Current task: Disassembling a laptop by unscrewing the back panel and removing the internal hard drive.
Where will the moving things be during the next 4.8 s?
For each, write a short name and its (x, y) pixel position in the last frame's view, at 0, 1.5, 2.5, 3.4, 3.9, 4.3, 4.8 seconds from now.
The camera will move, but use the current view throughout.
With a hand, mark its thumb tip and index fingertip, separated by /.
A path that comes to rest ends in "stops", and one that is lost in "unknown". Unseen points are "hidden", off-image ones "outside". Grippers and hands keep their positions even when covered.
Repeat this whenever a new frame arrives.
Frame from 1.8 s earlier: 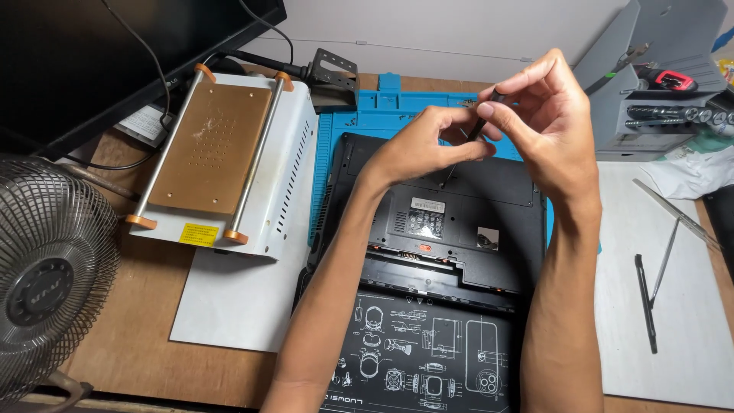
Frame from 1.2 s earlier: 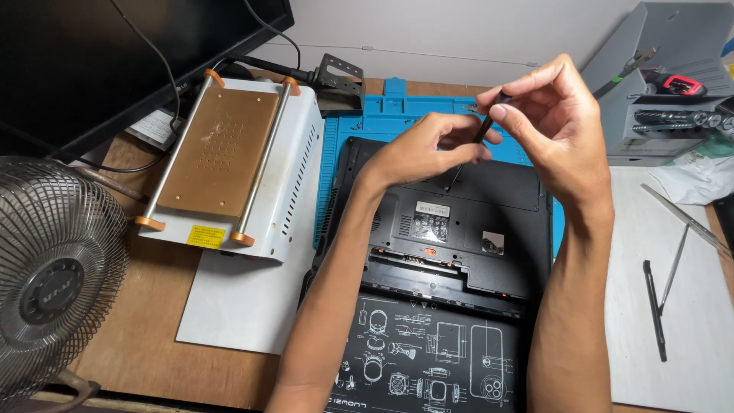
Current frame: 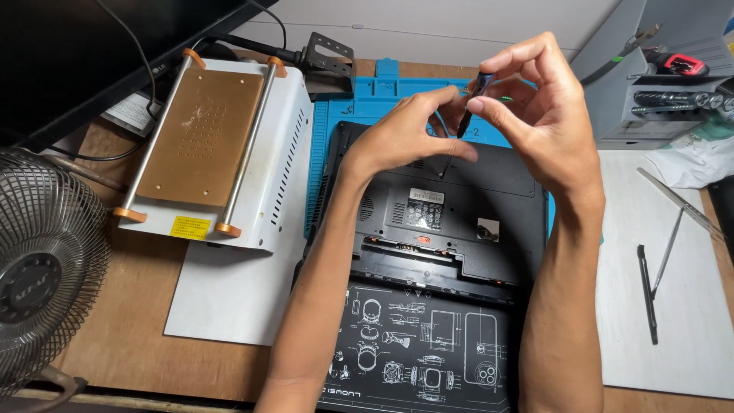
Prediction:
black precision screwdriver with blue cap: (463, 124) (514, 86) (487, 112) (494, 111) (483, 110) (429, 105) (393, 118)
left hand: (480, 158)/(458, 133) (437, 156)/(431, 159) (439, 160)/(428, 157) (398, 101)/(407, 108) (428, 116)/(433, 111) (399, 134)/(411, 122) (395, 136)/(398, 129)
right hand: (471, 97)/(493, 72) (536, 48)/(591, 22) (495, 78)/(532, 52) (507, 79)/(536, 55) (493, 83)/(520, 52) (439, 82)/(474, 50) (396, 103)/(416, 71)

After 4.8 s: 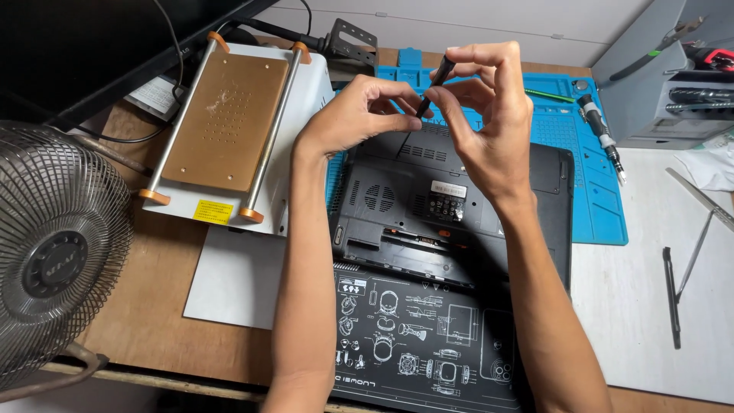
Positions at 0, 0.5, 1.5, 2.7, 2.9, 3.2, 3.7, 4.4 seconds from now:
left hand: (424, 126)/(427, 119) (423, 127)/(427, 121) (424, 114)/(439, 110) (446, 121)/(435, 116) (444, 120)/(433, 115) (443, 121)/(419, 110) (443, 128)/(410, 112) (402, 159)/(398, 146)
right hand: (430, 91)/(455, 58) (426, 91)/(447, 60) (422, 86)/(444, 78) (430, 86)/(460, 69) (437, 82)/(459, 66) (428, 85)/(460, 66) (429, 84)/(455, 64) (428, 86)/(450, 59)

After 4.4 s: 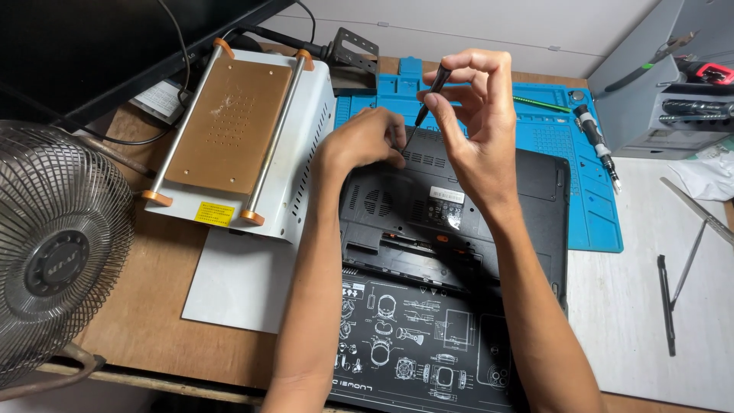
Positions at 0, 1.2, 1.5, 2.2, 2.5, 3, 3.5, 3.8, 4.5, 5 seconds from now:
black precision screwdriver with blue cap: (423, 112) (553, 150) (622, 145) (618, 179) (603, 186) (597, 182) (591, 182) (585, 183) (577, 180) (578, 181)
left hand: (402, 165)/(398, 153) (413, 123)/(418, 128) (429, 123)/(431, 128) (411, 104)/(424, 104) (459, 146)/(459, 132) (456, 186)/(464, 161) (453, 196)/(463, 162) (468, 193)/(476, 158) (461, 179)/(473, 161) (449, 182)/(461, 159)
right hand: (428, 94)/(449, 69) (587, 161)/(603, 153) (634, 183)/(639, 150) (615, 193)/(617, 167) (600, 197)/(597, 173) (595, 199)/(593, 176) (590, 199)/(587, 179) (586, 200)/(583, 181) stops

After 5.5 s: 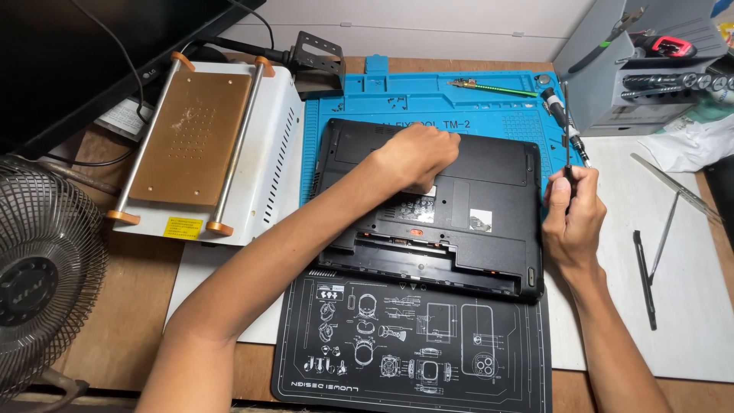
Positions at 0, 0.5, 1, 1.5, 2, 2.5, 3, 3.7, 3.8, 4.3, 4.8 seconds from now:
black precision screwdriver with blue cap: (568, 163) (560, 172) (567, 172) (580, 168) (635, 170) (609, 164) (583, 163) (541, 125) (525, 112) (479, 123) (482, 126)
black laptop back access panel: (445, 161) (433, 153) (434, 141) (437, 131) (438, 160) (424, 216) stops
left hand: (420, 170)/(436, 158) (427, 182)/(435, 163) (432, 165)/(440, 144) (418, 138)/(439, 134) (399, 157)/(434, 153) (420, 199)/(440, 187) (419, 194)/(438, 179) (407, 132)/(412, 127) (415, 136)/(416, 131) (423, 143)/(423, 141) (469, 145)/(487, 135)
right hand: (565, 181)/(559, 183) (520, 188)/(554, 195) (527, 185)/(557, 198) (541, 179)/(565, 194) (594, 170)/(606, 188) (584, 171)/(593, 181) (575, 175)/(570, 182) (530, 113)/(577, 81) (521, 99)/(542, 77) (484, 108)/(483, 94) (476, 112)/(523, 79)

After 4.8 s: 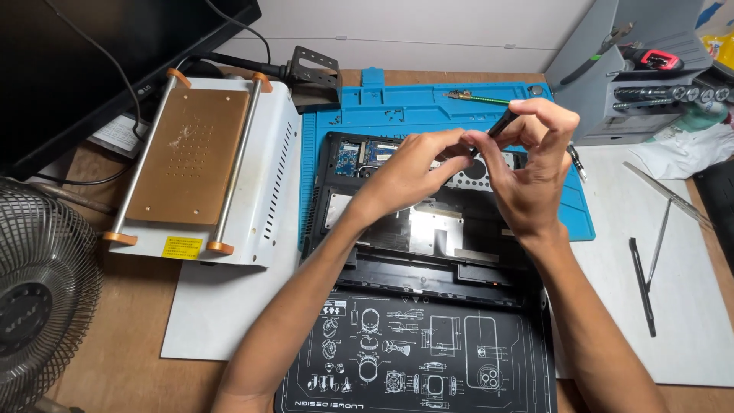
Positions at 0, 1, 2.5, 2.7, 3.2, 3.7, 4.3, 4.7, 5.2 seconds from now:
left hand: (469, 160)/(486, 150) (483, 157)/(477, 152) outside (255, 15)/(276, 6) (291, 31)/outside (333, 58)/outside (476, 143)/(499, 136) (496, 163)/(494, 141) (488, 149)/(495, 142)
right hand: (476, 129)/(522, 98) (473, 129)/(497, 118) (498, 112)/(524, 98) (498, 113)/(523, 99) (498, 113)/(525, 99) (486, 122)/(524, 108) (490, 117)/(513, 102) (492, 117)/(518, 102) (499, 116)/(519, 98)

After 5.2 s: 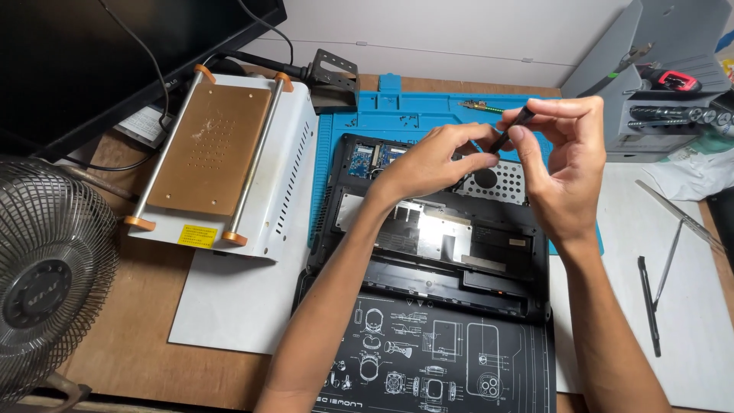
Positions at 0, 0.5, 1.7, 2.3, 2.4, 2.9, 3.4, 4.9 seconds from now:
black precision screwdriver with blue cap: (497, 146) (495, 147) (500, 139) (543, 122) (543, 121) (539, 123) (547, 119) (546, 128)
left hand: (501, 159)/(509, 152) (499, 161)/(488, 162) (467, 194)/(463, 179) (458, 169)/(453, 173) (457, 165)/(449, 172) (458, 168)/(451, 173) (459, 162)/(452, 165) (493, 152)/(487, 163)
right hand: (515, 127)/(536, 111) (514, 129)/(534, 114) (520, 127)/(548, 99) (575, 107)/(622, 88) (576, 108)/(624, 87) (575, 108)/(627, 91) (585, 106)/(642, 87) (573, 105)/(633, 85)

